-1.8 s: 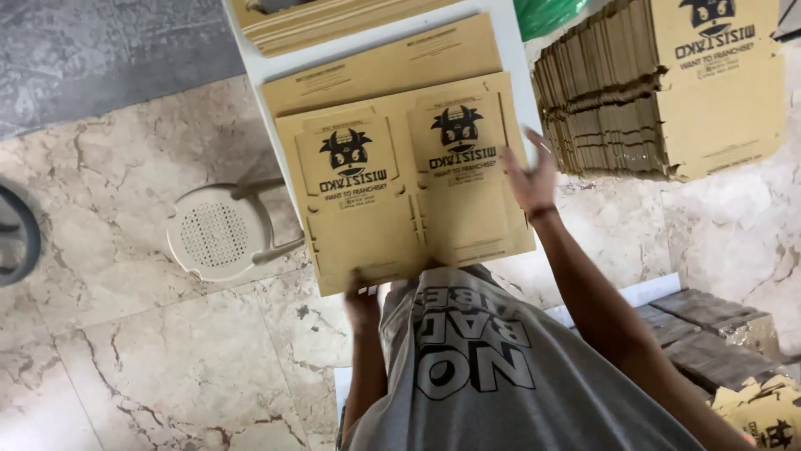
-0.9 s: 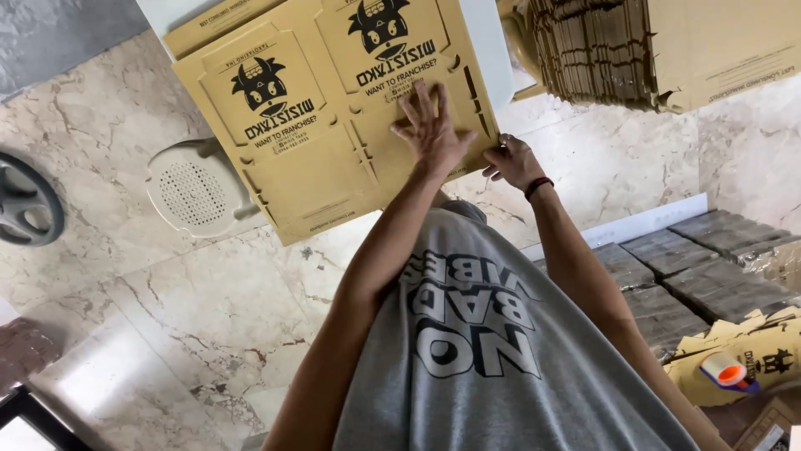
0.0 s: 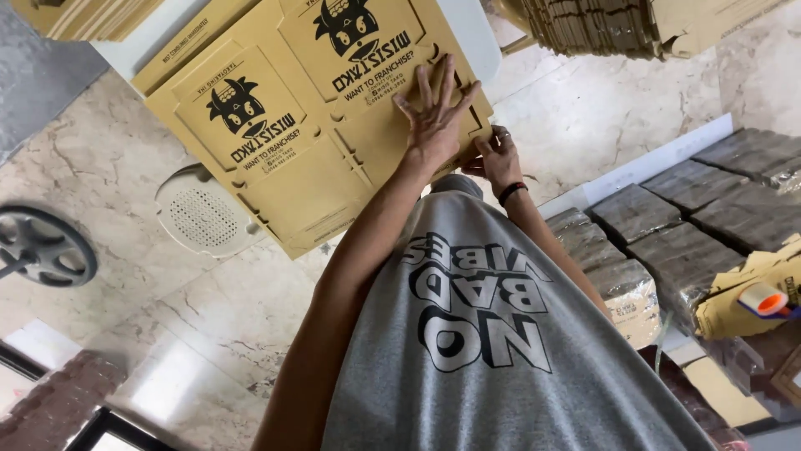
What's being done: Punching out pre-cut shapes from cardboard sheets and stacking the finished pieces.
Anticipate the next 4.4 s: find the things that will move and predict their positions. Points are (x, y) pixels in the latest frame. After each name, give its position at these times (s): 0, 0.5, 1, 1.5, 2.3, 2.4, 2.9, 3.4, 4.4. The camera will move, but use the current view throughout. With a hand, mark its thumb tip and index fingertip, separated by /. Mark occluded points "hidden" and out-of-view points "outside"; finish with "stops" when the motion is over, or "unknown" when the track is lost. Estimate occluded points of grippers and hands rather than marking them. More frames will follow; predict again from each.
die-cut cardboard sheets with two-window border: (318, 115) (320, 115) (321, 117) (326, 120) (329, 125) (328, 133) (334, 119) (337, 124) (336, 116)
left hand: (438, 123)/(477, 74) (444, 125)/(475, 83) (463, 158)/(454, 100) (449, 149)/(454, 103) (394, 191)/(437, 169) (386, 168)/(438, 167) (394, 179)/(436, 163) (379, 164)/(427, 147) (367, 158)/(419, 144)
right hand: (476, 140)/(484, 129) (477, 140)/(479, 140) (462, 134)/(488, 143) (470, 141)/(495, 147) (426, 180)/(422, 192) (426, 179)/(422, 194) (419, 188)/(413, 208) (379, 201)/(383, 222) (387, 187)/(383, 203)

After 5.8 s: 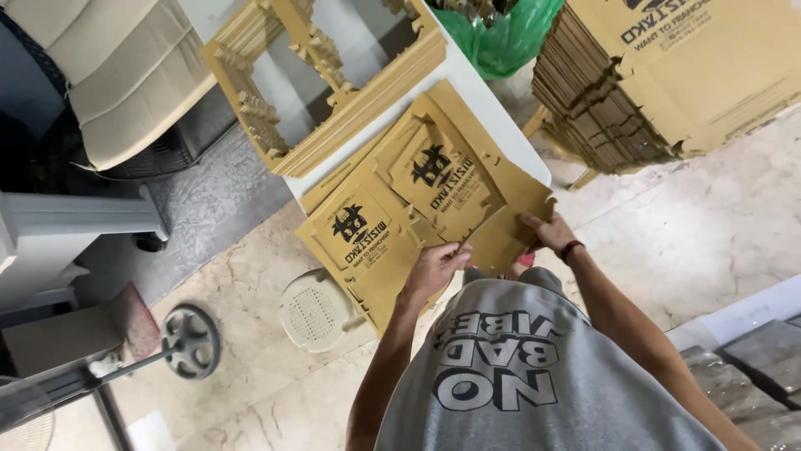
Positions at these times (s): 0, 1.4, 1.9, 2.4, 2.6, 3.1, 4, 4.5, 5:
die-cut cardboard sheets with two-window border: (407, 219) (420, 211) (420, 211) (420, 211) (420, 211) (419, 222) (417, 221) (422, 226) (418, 218)
printed cardboard box blanks: (469, 200) (683, 47) (671, 49) (668, 56) (679, 45) (688, 93) hidden hidden hidden
left hand: (469, 256)/(468, 255) outside outside outside outside (389, 315)/(362, 327) (420, 266)/(389, 249) (439, 276)/(391, 251) (443, 264)/(441, 264)
right hand: (517, 215)/(523, 217) (785, 77)/(778, 120) outside outside outside (674, 219)/(663, 221) (439, 286)/(442, 288) (450, 289)/(458, 297) (436, 272)/(445, 277)

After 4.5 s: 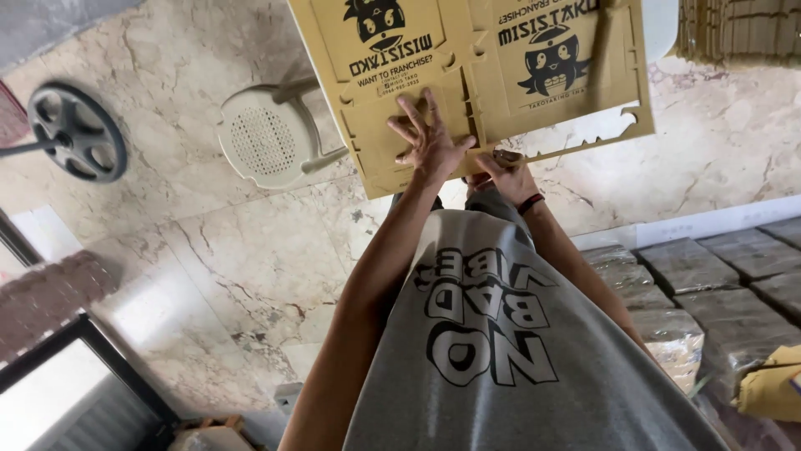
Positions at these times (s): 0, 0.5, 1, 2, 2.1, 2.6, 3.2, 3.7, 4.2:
die-cut cardboard sheets with two-window border: (469, 63) (472, 48) (468, 61) (467, 57) (467, 57) (465, 62) (464, 61) (458, 72) (453, 75)
left hand: (473, 140)/(422, 89) (489, 127)/(485, 126) (476, 127)/(478, 136) (472, 153)/(453, 79) (474, 154)/(453, 77) (429, 140)/(451, 92) (377, 157)/(428, 153) (385, 160)/(428, 158) (390, 156)/(433, 136)
right hand: (481, 160)/(488, 171) (484, 138)/(489, 145) (474, 145)/(481, 156) (476, 144)/(468, 153) (469, 149)/(465, 167) (466, 150)/(463, 170) (399, 168)/(394, 190) (398, 175)/(391, 198) (373, 181)/(368, 206)

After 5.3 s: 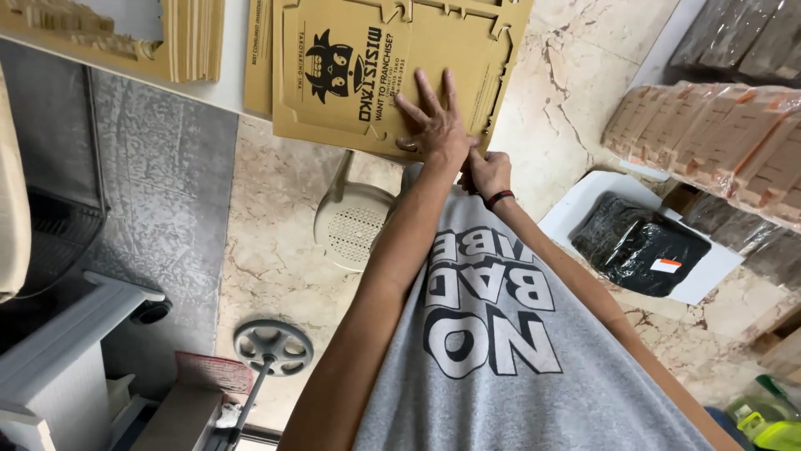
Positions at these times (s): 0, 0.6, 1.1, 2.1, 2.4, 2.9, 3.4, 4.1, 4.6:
die-cut cardboard sheets with two-window border: (407, 19) outside outside outside outside outside outside outside outside
left hand: (479, 141)/(444, 70) (470, 120)/(444, 74) (499, 136)/(491, 144) (394, 149)/(345, 124) (388, 150)/(352, 124) (392, 135)/(364, 115) (392, 137)/(366, 120) (364, 126)/(358, 105) (362, 113)/(361, 104)
right hand: (466, 145)/(468, 172) (472, 148)/(466, 176) (517, 172)/(518, 170) outside outside outside outside outside outside

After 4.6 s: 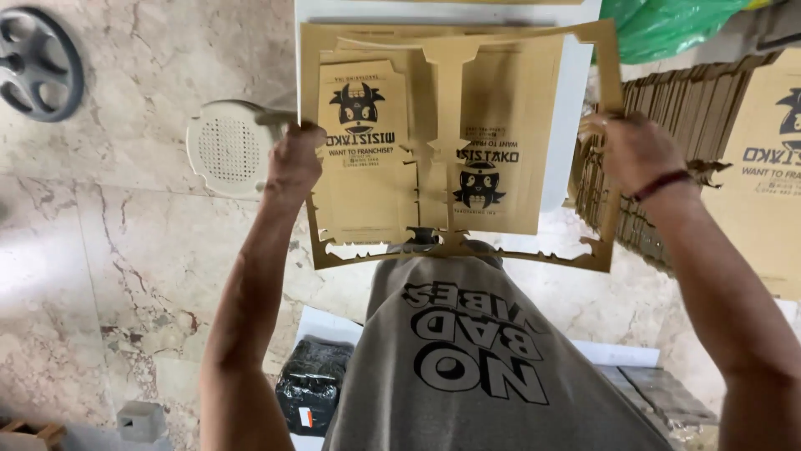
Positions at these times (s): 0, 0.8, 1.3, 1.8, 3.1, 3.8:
die-cut cardboard sheets with two-window border: (448, 140) outside outside outside stops
printed cardboard box blanks: (363, 153) (363, 153) (363, 153) (363, 153) (638, 195) (792, 178)
left hand: (309, 145)/(317, 142) outside outside outside (550, 240)/(525, 208) (699, 259)/(663, 240)
right hand: (619, 148)/(588, 136) outside outside outside (703, 252)/(709, 251) outside

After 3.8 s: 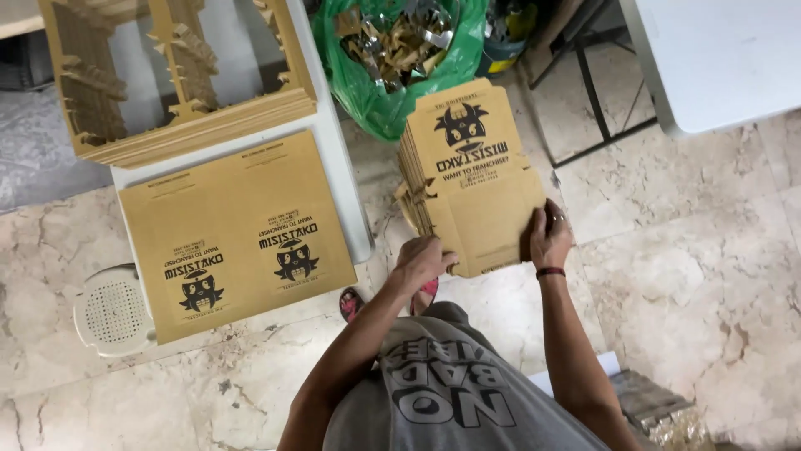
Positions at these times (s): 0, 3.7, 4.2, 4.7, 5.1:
stack of printed cardboard sheets: (238, 236) (238, 236) (265, 237) (254, 228) (251, 229)
left hand: (458, 260)/(439, 255) (127, 316)/(116, 306) (187, 322)/(183, 317) stops
right hand: (540, 211)/(549, 201) (317, 256)/(313, 230) (375, 266)/(383, 270) stops

